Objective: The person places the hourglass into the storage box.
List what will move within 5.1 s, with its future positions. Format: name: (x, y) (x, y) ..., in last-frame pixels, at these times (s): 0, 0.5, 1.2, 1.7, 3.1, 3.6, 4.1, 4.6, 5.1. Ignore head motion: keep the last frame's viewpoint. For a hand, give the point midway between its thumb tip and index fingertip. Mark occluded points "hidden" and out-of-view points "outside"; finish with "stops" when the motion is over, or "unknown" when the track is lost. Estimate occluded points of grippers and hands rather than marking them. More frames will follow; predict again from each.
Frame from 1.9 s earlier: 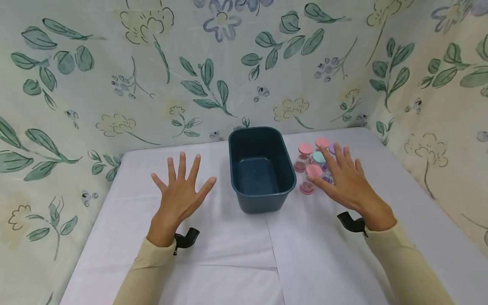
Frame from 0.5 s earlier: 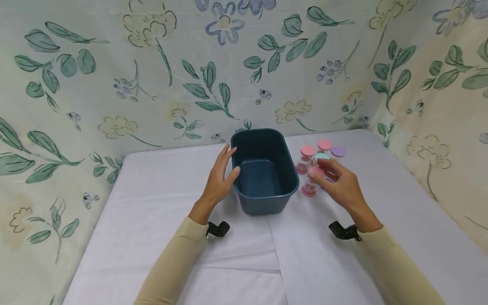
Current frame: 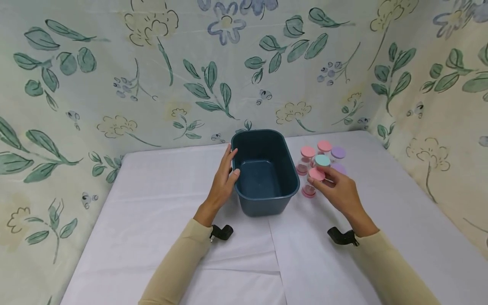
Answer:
pink hourglass: (313, 183) (313, 183) (313, 183) (311, 176) (310, 155) (290, 158) (273, 163) (259, 171) (253, 181)
right hand: (318, 173) (319, 174) (321, 174) (319, 167) (317, 144) (297, 146) (280, 156) (266, 165) (257, 175)

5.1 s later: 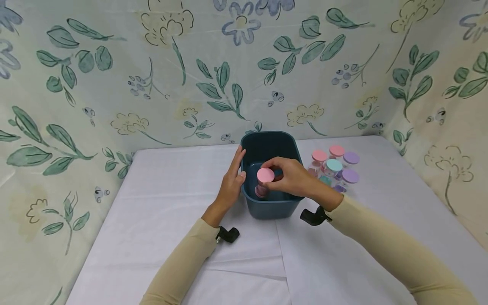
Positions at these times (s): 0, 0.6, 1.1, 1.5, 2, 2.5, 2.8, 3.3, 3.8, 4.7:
pink hourglass: (263, 184) (260, 189) (261, 191) stops
right hand: (267, 178) (263, 185) (263, 188) (261, 190) (261, 189) (260, 183) (264, 177) (291, 169) (318, 165) (352, 163)

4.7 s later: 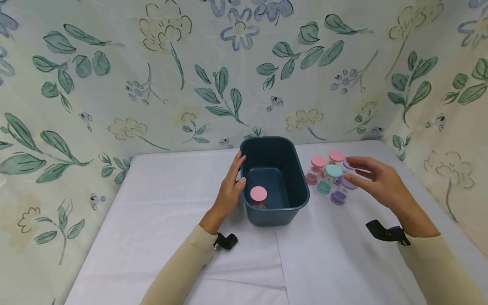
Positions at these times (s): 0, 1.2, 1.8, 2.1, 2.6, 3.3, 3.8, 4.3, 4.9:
right hand: (351, 169) (354, 180) (354, 183) (354, 183) (354, 183) (357, 186) (356, 186) (353, 184) (349, 174)

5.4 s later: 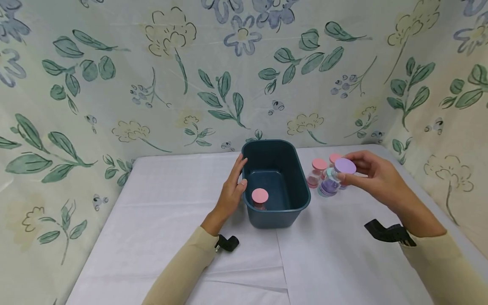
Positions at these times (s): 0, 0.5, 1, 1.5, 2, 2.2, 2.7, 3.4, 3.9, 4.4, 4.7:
purple hourglass: (336, 178) (332, 173) (322, 172) (308, 173) (297, 174) (295, 177) (288, 186) (285, 194) (283, 198) stops
right hand: (345, 168) (340, 163) (330, 161) (315, 161) (301, 164) (299, 168) (292, 181) (289, 190) (287, 195) stops

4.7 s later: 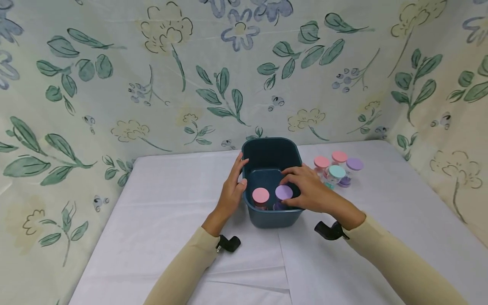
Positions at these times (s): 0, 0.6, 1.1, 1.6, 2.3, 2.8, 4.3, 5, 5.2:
right hand: (287, 195) (286, 197) (286, 198) (286, 195) (284, 194) (288, 188) (340, 160) (341, 163) (340, 164)

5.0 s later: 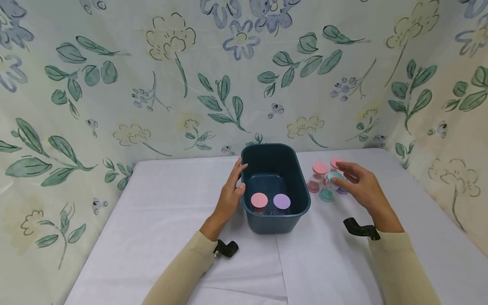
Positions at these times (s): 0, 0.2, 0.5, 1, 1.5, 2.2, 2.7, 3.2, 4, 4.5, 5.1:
teal hourglass: (330, 187) (330, 187) (331, 186) (331, 187) (331, 187) (331, 188) (331, 186) (330, 183) (330, 180) (330, 178) (326, 171)
right hand: (339, 170) (338, 172) (337, 174) (338, 176) (339, 177) (338, 178) (341, 176) (340, 174) (338, 170) (336, 167) (333, 161)

